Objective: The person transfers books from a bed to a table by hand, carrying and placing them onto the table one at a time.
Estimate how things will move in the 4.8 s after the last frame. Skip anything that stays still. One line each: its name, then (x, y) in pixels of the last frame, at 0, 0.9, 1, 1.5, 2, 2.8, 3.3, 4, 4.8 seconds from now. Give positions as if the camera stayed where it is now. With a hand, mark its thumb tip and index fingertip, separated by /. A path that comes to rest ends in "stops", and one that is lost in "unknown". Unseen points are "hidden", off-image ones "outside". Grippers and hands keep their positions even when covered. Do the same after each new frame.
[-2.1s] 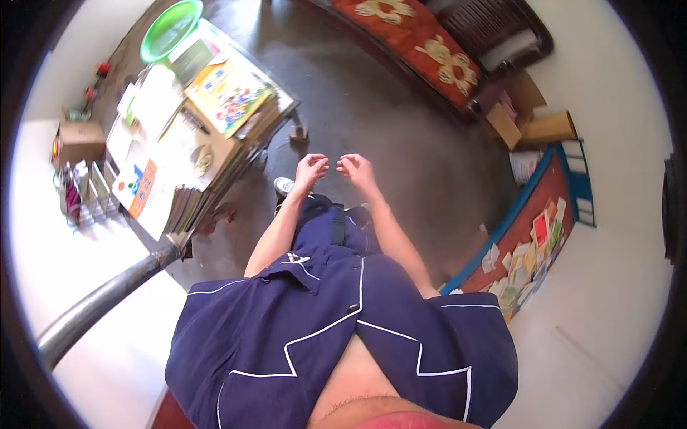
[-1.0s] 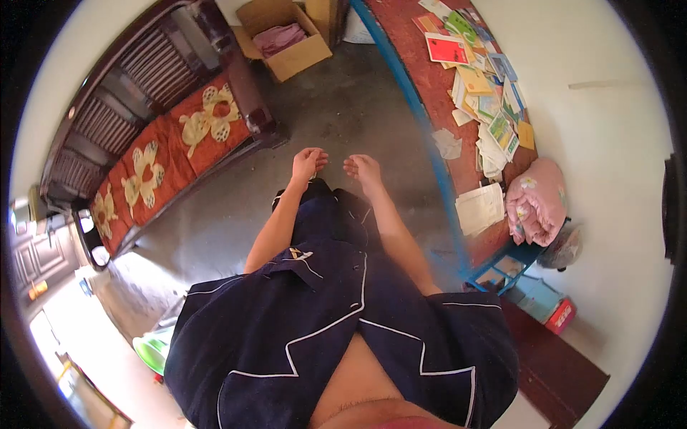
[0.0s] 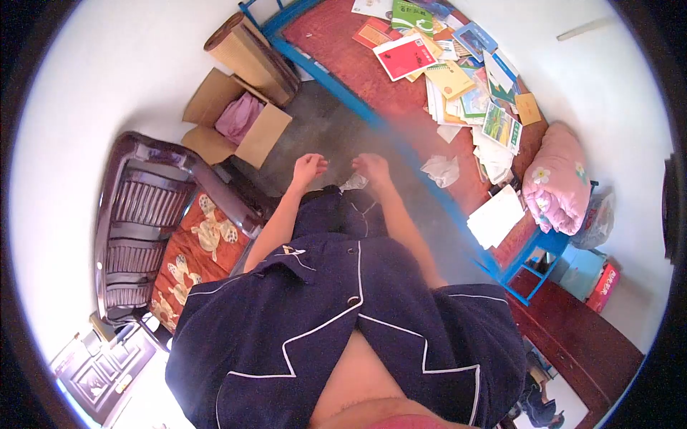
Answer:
small stack of books with a red cover on top: (405, 57) (405, 57) (405, 57) (405, 57) (405, 57) (413, 57) (406, 59) (407, 119) (350, 281)
left hand: (318, 156)/(324, 158) (366, 60)/(367, 67) (366, 52)/(368, 58) (375, 43)/(373, 48) (378, 48)/(376, 48) (395, 51)/(391, 49) (388, 49)/(389, 51) (397, 93)/(401, 97) (367, 258)/(365, 260)
right hand: (364, 155)/(360, 156) (396, 81)/(393, 84) (396, 75)/(392, 77) (394, 71)/(391, 74) (397, 82)/(401, 85) (415, 74)/(420, 78) (411, 74)/(412, 77) (392, 142)/(389, 144) (322, 287)/(323, 283)

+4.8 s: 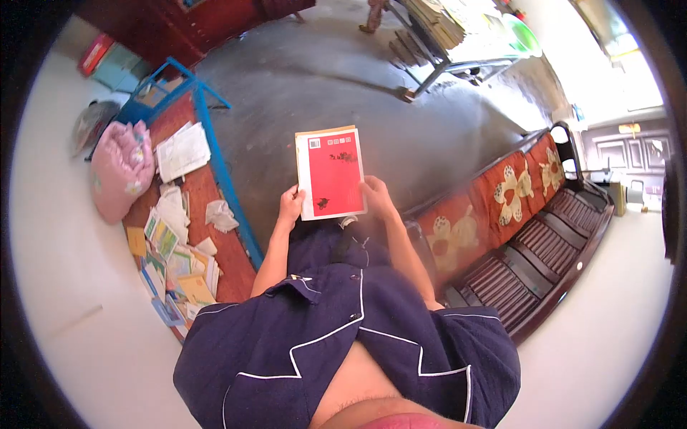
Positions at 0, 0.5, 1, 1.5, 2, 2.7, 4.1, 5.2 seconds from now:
small stack of books with a red cover on top: (331, 173) (378, 78) (425, 35) (468, 14) (483, 5) (484, 3) outside hidden
left hand: (304, 191)/(308, 187) (345, 90)/(351, 90) (391, 38)/(397, 40) (437, 12)/(439, 16) (457, 3)/(457, 8) (464, 2)/(463, 1) (366, 21)/(360, 18) (243, 157)/(240, 161)
right hand: (360, 183)/(358, 183) (400, 98)/(398, 100) (436, 61)/(432, 62) (475, 36)/(472, 37) (486, 27)/(483, 28) (477, 27)/(481, 31) (383, 12)/(379, 12) (242, 137)/(242, 140)

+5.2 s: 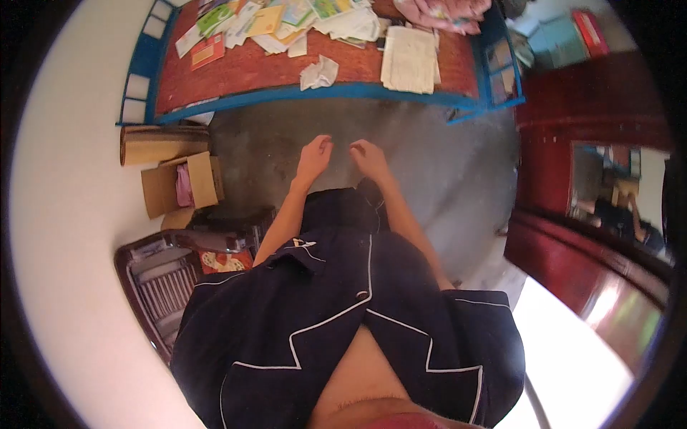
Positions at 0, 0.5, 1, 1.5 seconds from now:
left hand: (330, 143)/(329, 137) (297, 123)/(294, 121) (271, 54)/(273, 54) (288, 21)/(291, 23)
right hand: (354, 149)/(354, 146) (320, 105)/(319, 108) (295, 50)/(296, 53) (308, 24)/(306, 29)

